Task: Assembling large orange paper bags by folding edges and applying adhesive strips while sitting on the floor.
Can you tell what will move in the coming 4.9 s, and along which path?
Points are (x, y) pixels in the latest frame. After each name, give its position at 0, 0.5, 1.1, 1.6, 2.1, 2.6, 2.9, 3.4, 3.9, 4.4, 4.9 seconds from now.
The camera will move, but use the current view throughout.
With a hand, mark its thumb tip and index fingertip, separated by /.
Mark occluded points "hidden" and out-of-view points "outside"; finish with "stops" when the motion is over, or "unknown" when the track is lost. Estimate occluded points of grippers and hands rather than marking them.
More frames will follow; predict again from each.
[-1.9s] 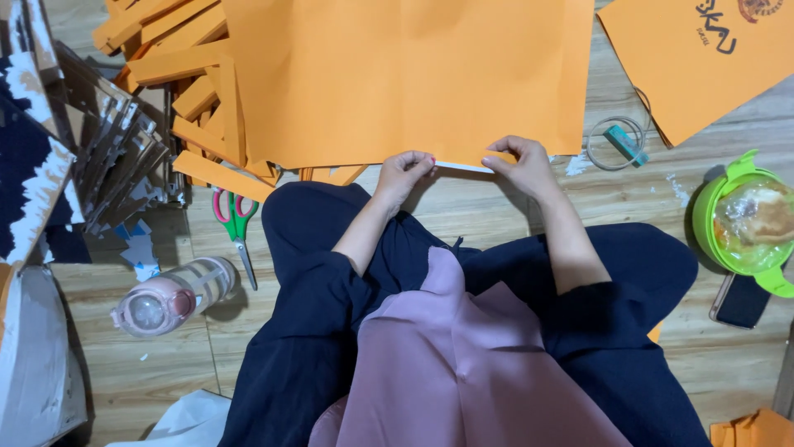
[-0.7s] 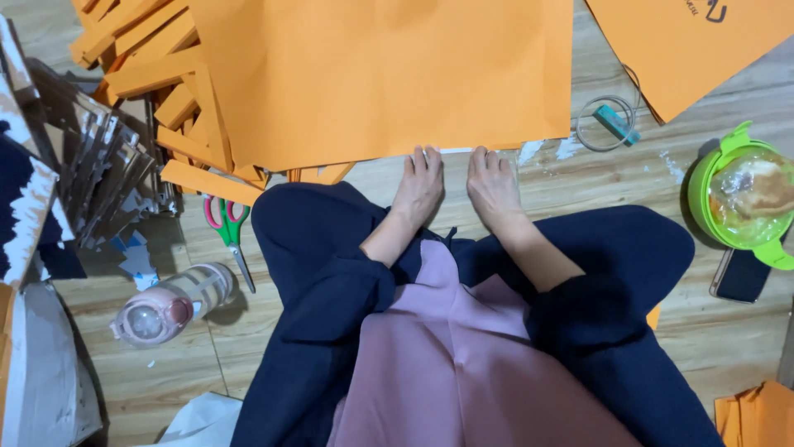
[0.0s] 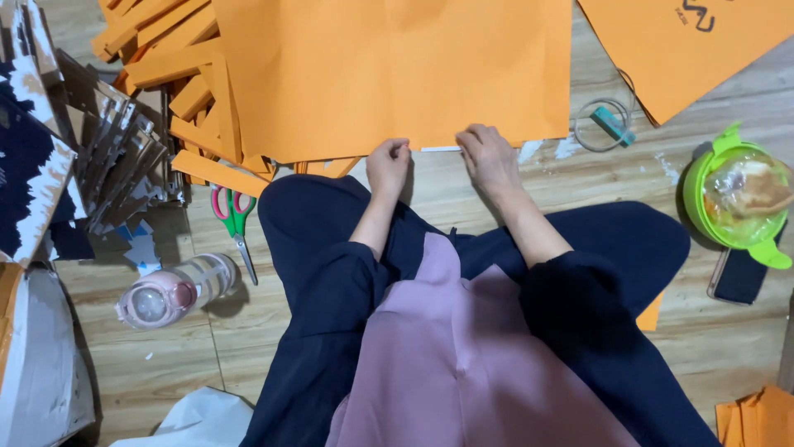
folded orange adhesive paper strip: (452, 144) (458, 144) (473, 148) stops
left hand: (406, 149)/(407, 143) (421, 151)/(415, 143) (424, 150)/(426, 153) (427, 151)/(430, 155) stops
right hand: (460, 148)/(460, 140) (444, 153)/(446, 142) (439, 149)/(442, 146) stops

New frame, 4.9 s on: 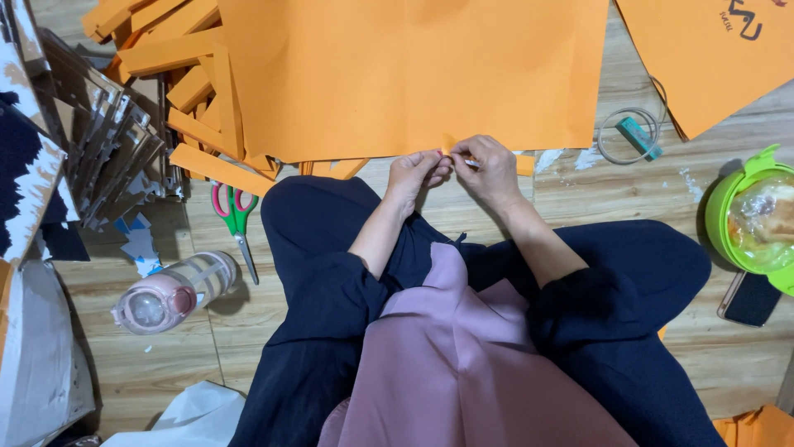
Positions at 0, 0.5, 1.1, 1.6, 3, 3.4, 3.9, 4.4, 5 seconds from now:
folded orange adhesive paper strip: (489, 158) (494, 159) (473, 155) (478, 152) (472, 151) stops
white tape backing strip: (469, 163) (467, 161) (450, 153) (447, 148) (459, 150) stops
left hand: (442, 153)/(445, 155) (454, 157)/(451, 154) (424, 155)/(420, 148) (470, 153)/(464, 152) (447, 147)/(444, 144) stops
right hand: (452, 155)/(455, 153) (454, 156)/(458, 154) (498, 152)/(506, 141) (489, 159)/(496, 157) (476, 156)/(479, 154) stops

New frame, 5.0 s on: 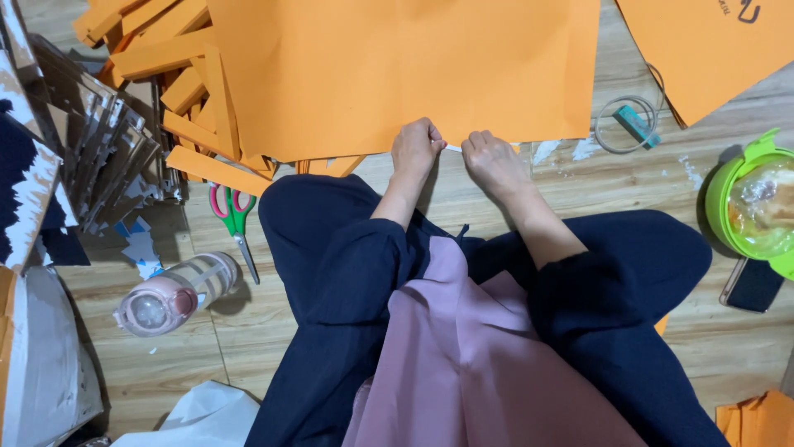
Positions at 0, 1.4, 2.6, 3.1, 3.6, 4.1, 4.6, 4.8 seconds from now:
white tape backing strip: (453, 148) (454, 149) (452, 148) (451, 148) (441, 146) (458, 143) (310, 129) (323, 140)
left hand: (444, 144)/(438, 143) (443, 145)/(437, 144) (444, 144)/(437, 146) (444, 144)/(437, 145) (458, 153)/(456, 144) (452, 139)/(449, 143) (271, 144)/(271, 125) (380, 140)/(378, 137)
right hand: (471, 154)/(473, 156) (465, 153)/(474, 153) (460, 154)/(470, 152) (462, 147)/(470, 148) (478, 140)/(480, 139) (484, 159)/(489, 155) stops

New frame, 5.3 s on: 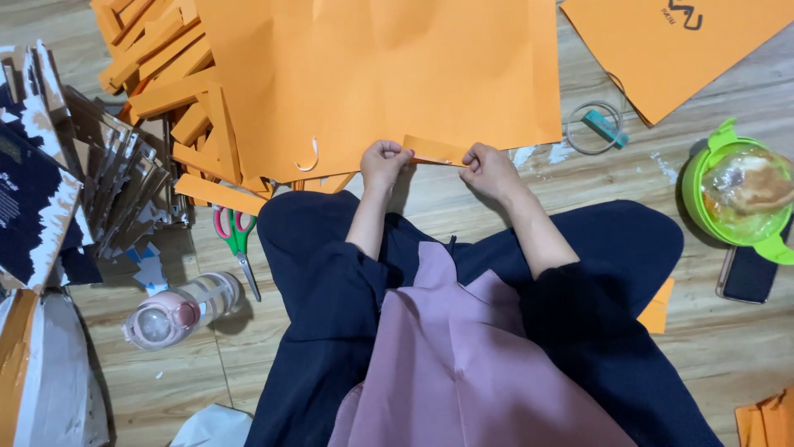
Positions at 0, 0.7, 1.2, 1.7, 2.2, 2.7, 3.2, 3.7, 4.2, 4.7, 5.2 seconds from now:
large orange paper sheet: (383, 76) (383, 76) (383, 76) (383, 76) (383, 76) (383, 76) (383, 76) (383, 76) (383, 76) (375, 59) (406, 49)
folded orange adhesive paper strip: (447, 153) (477, 187) (477, 130) (467, 113) (463, 117) (465, 116) (466, 114) (467, 103) (478, 132) (498, 158) (498, 158)
left hand: (410, 151)/(399, 151) (422, 147)/(399, 136) (427, 156)/(424, 152) (426, 156)/(420, 153) (424, 157)/(419, 155) (423, 157)/(419, 156) (423, 156)/(419, 155) (426, 138)/(432, 119) (470, 192)/(451, 155) (304, 143)/(238, 125) (292, 136)/(284, 128)
right hand: (460, 174)/(466, 165) (512, 121)/(519, 115) (520, 132)/(525, 136) (516, 141)/(524, 139) (515, 142)/(522, 140) (515, 143)/(521, 140) (513, 142)/(519, 139) (510, 138)/(524, 123) (491, 186)/(506, 148) (524, 158)/(548, 133) (501, 173)/(520, 182)

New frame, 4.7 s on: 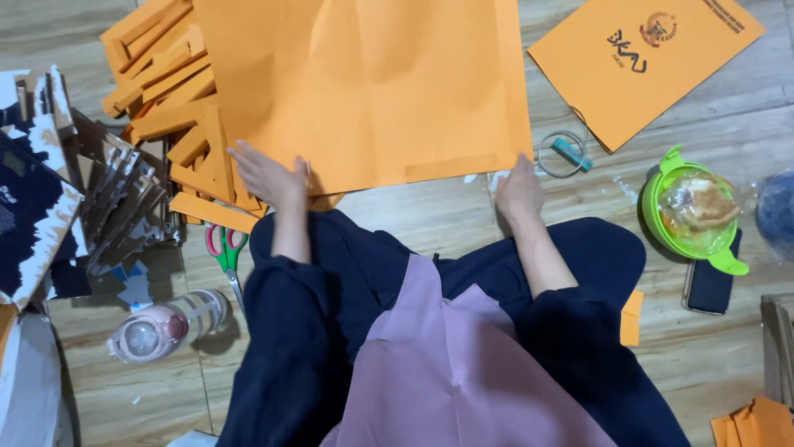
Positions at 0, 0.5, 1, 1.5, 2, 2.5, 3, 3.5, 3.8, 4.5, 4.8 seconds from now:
large orange paper sheet: (367, 87) (394, 80) (373, 45) outside outside outside stops
left hand: (299, 162)/(238, 144) (288, 156)/(280, 148) (296, 180)/(287, 169) (423, 86)/(407, 73) (445, 56)/(420, 84) (466, 78)/(442, 93) (452, 90)/(440, 106) (547, 22)/outside (523, 38)/(532, 8) (406, 147)/(381, 124) (400, 145)/(376, 117)
right hand: (502, 179)/(522, 157) (481, 192)/(499, 201) (523, 135)/(488, 137) (445, 192)/(448, 184) (440, 188)/(441, 186) (441, 187)/(442, 186) (441, 184)/(442, 184) (439, 175)/(448, 184) (442, 175)/(448, 182) (434, 182)/(436, 189) (434, 184)/(437, 190)

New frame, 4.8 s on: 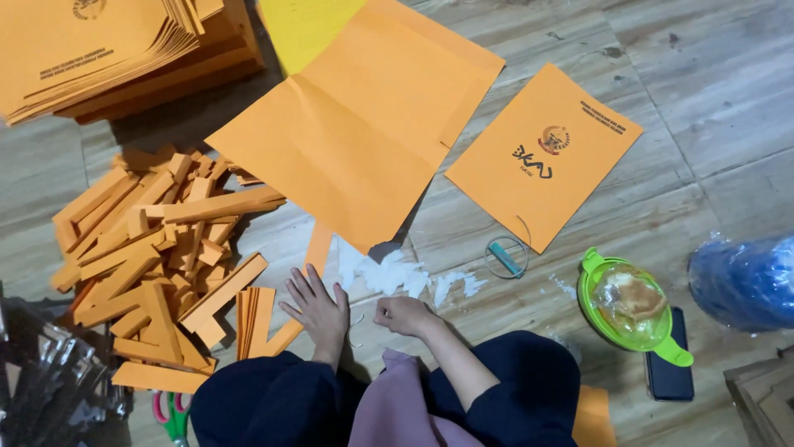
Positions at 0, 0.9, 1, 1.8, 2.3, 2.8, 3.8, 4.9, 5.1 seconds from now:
large orange paper sheet: (363, 115) (363, 115) (363, 115) (363, 115) (363, 115) (363, 115) (339, 123) (297, 260) (311, 255)
left hand: (336, 285)/(308, 265) (339, 285)/(310, 263) (339, 284)/(309, 263) (339, 285)/(309, 264) (338, 285)/(309, 263) (336, 285)/(307, 265) (307, 208)/(286, 206) (171, 335)/(132, 323) (274, 313)/(245, 296)
right hand: (374, 318)/(380, 320) (378, 319)/(382, 316) (377, 319)/(382, 316) (377, 319)/(381, 316) (376, 319)/(380, 316) (377, 320)/(381, 315) (405, 311)/(411, 304) (453, 311)/(465, 299) (450, 301)/(469, 288)

